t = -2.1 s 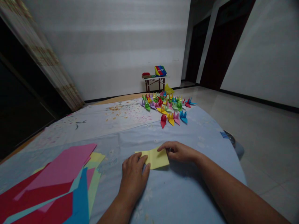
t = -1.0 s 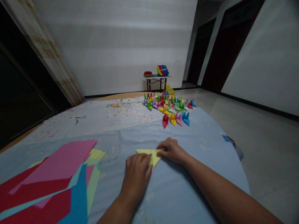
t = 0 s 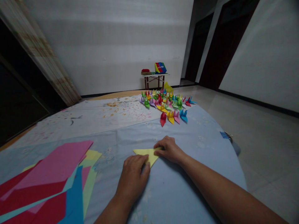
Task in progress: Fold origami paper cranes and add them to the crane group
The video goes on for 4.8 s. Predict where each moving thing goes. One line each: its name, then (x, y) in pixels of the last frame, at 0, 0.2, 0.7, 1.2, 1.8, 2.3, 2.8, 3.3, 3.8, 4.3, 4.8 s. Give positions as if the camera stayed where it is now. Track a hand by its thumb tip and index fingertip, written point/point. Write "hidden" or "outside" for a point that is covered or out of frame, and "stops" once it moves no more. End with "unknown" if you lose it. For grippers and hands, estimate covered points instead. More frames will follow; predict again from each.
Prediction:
left hand: (148, 165)/(151, 157) (150, 165)/(150, 157) (150, 167)/(155, 160) (150, 167)/(154, 161) (159, 177)/(156, 161) (156, 174)/(155, 165) (154, 172)/(153, 165) (154, 171)/(155, 166) (151, 175)/(154, 169) (151, 173)/(153, 173) (148, 167)/(151, 168)
right hand: (155, 153)/(154, 149) (155, 153)/(154, 149) (155, 152)/(153, 149) (155, 152)/(154, 149) (155, 152)/(154, 150) (155, 152)/(154, 149) (157, 152)/(160, 136) (157, 152)/(160, 134) (162, 149)/(164, 136) (151, 152)/(155, 138) (155, 156)/(155, 149)

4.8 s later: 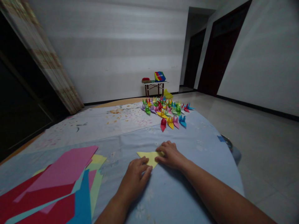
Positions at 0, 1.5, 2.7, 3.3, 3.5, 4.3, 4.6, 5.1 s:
pale yellow origami paper: (151, 158) (147, 156) (147, 160) (145, 156) (147, 158) (153, 162) (151, 163) (148, 163)
left hand: (151, 169)/(153, 170) (142, 155)/(142, 150) (144, 155)/(143, 150) (146, 158)/(142, 150) (149, 161)/(144, 150) unknown
right hand: (156, 159)/(156, 153) (151, 154)/(148, 157) (148, 156)/(149, 160) (151, 156)/(148, 147) (151, 157)/(145, 151) (151, 153)/(150, 152) (150, 154)/(148, 153) (151, 151)/(148, 152)

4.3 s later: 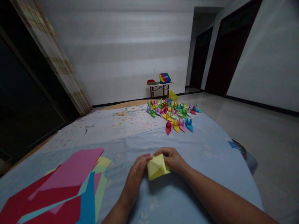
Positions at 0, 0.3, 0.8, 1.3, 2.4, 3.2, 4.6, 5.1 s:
pale yellow origami paper: (157, 167) (155, 168) (152, 169) (151, 165) (148, 166) (147, 169) (155, 168) (156, 169)

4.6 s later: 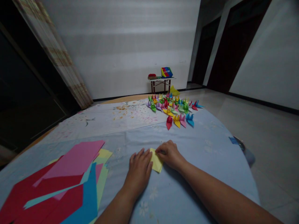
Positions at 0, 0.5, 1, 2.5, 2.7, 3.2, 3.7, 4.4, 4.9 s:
left hand: (150, 163)/(153, 153) (151, 165)/(155, 153) (152, 164)/(156, 154) (160, 173)/(155, 157) (165, 182)/(158, 163) (164, 177)/(159, 163) (162, 177)/(158, 160) (164, 180)/(159, 162) (160, 174)/(160, 161)
right hand: (159, 153)/(155, 153) (157, 154)/(153, 153) (169, 154)/(169, 156) (156, 154)/(155, 155) (157, 155)/(155, 154) (166, 152)/(159, 150) (164, 157)/(160, 156) (157, 159)/(150, 152) (165, 154)/(158, 151)

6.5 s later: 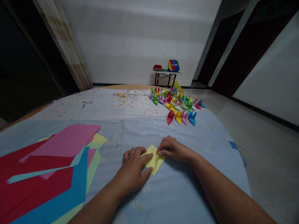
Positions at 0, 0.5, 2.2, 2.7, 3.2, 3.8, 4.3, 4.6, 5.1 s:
right hand: (159, 154)/(158, 153) (157, 154)/(157, 154) (154, 155)/(156, 154) (154, 155)/(156, 154) (155, 155)/(156, 154) (156, 154)/(157, 154) (155, 155)/(156, 153) (156, 153)/(159, 150) (156, 164)/(158, 151)

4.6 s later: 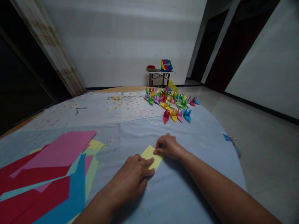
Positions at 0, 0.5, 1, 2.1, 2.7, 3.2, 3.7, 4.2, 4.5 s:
left hand: (150, 177)/(157, 178) (149, 178)/(157, 180) (148, 178)/(158, 178) (146, 164)/(150, 158) (147, 170)/(149, 160) (146, 167)/(148, 166) (148, 162)/(149, 163) (144, 158)/(148, 156) (144, 154)/(148, 153)
right hand: (155, 153)/(157, 150) (155, 163)/(156, 151) (156, 149)/(156, 148) (152, 155)/(150, 150) (151, 163)/(148, 154) (148, 163)/(148, 155) (151, 172)/(150, 160) (153, 164)/(152, 163) (152, 162)/(151, 163)

